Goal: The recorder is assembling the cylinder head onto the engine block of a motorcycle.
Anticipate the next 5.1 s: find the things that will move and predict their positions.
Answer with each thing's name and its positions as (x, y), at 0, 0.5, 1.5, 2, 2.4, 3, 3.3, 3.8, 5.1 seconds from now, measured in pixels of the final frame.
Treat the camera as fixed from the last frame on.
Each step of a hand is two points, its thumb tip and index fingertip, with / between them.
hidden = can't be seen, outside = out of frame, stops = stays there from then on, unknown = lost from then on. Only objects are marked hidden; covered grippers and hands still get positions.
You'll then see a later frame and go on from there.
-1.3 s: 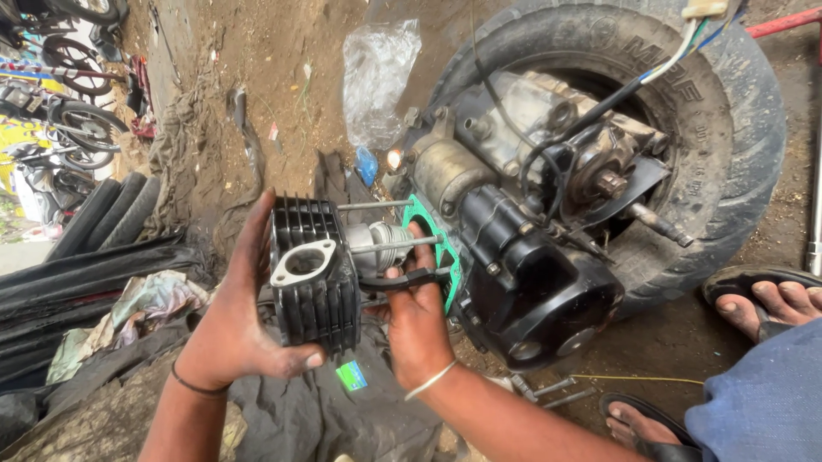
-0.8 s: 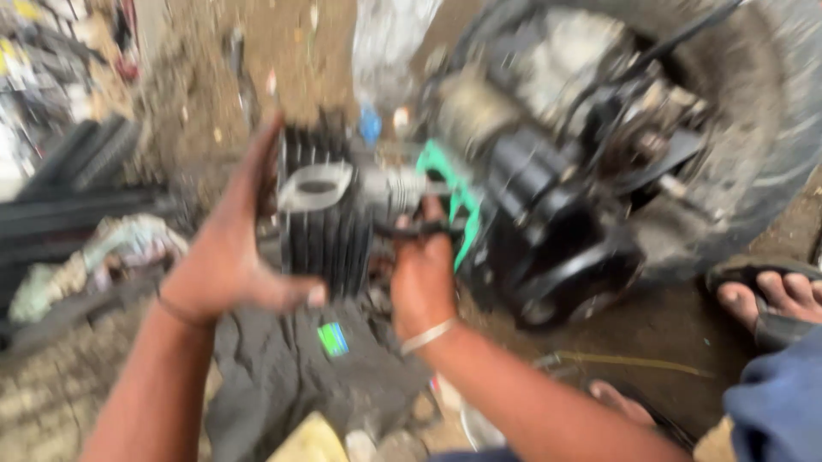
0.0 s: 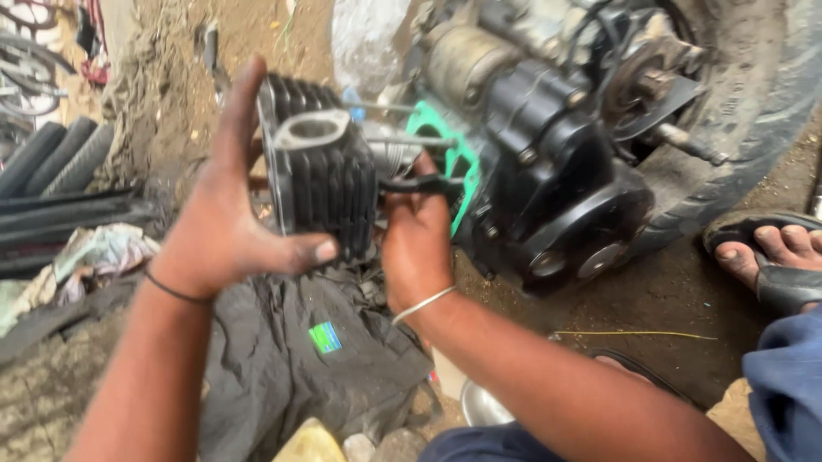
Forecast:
black finned engine cylinder: (321, 167) (307, 163) (321, 152) (328, 145) (331, 141) (318, 146) (326, 139) (332, 123) (335, 134)
left hand: (329, 252)/(250, 59) (317, 249)/(249, 55) (334, 237)/(257, 47) (346, 235)/(258, 41) (349, 226)/(261, 41) (339, 221)/(243, 63) (343, 209)/(253, 58) (344, 190)/(268, 49) (355, 203)/(261, 58)
right hand: (396, 196)/(415, 145) (395, 187)/(406, 159) (392, 187)/(405, 156) (394, 179)/(404, 152) (393, 183)/(404, 156) (386, 193)/(398, 169) (389, 187)/(401, 162) (392, 181)/(404, 155) (391, 186)/(393, 167)

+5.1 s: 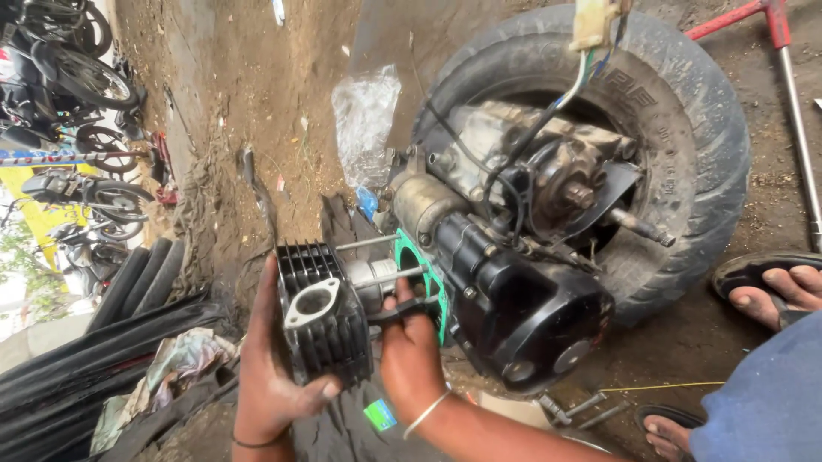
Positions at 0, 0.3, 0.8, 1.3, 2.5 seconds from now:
left hand: (336, 379)/(270, 259) (329, 387)/(270, 264) (340, 388)/(280, 267) (336, 386)/(267, 279) (337, 394)/(273, 280)
right hand: (388, 306)/(391, 282) (392, 305)/(393, 283) (392, 301)/(384, 283) (389, 301)/(390, 285) (373, 331)/(384, 281)

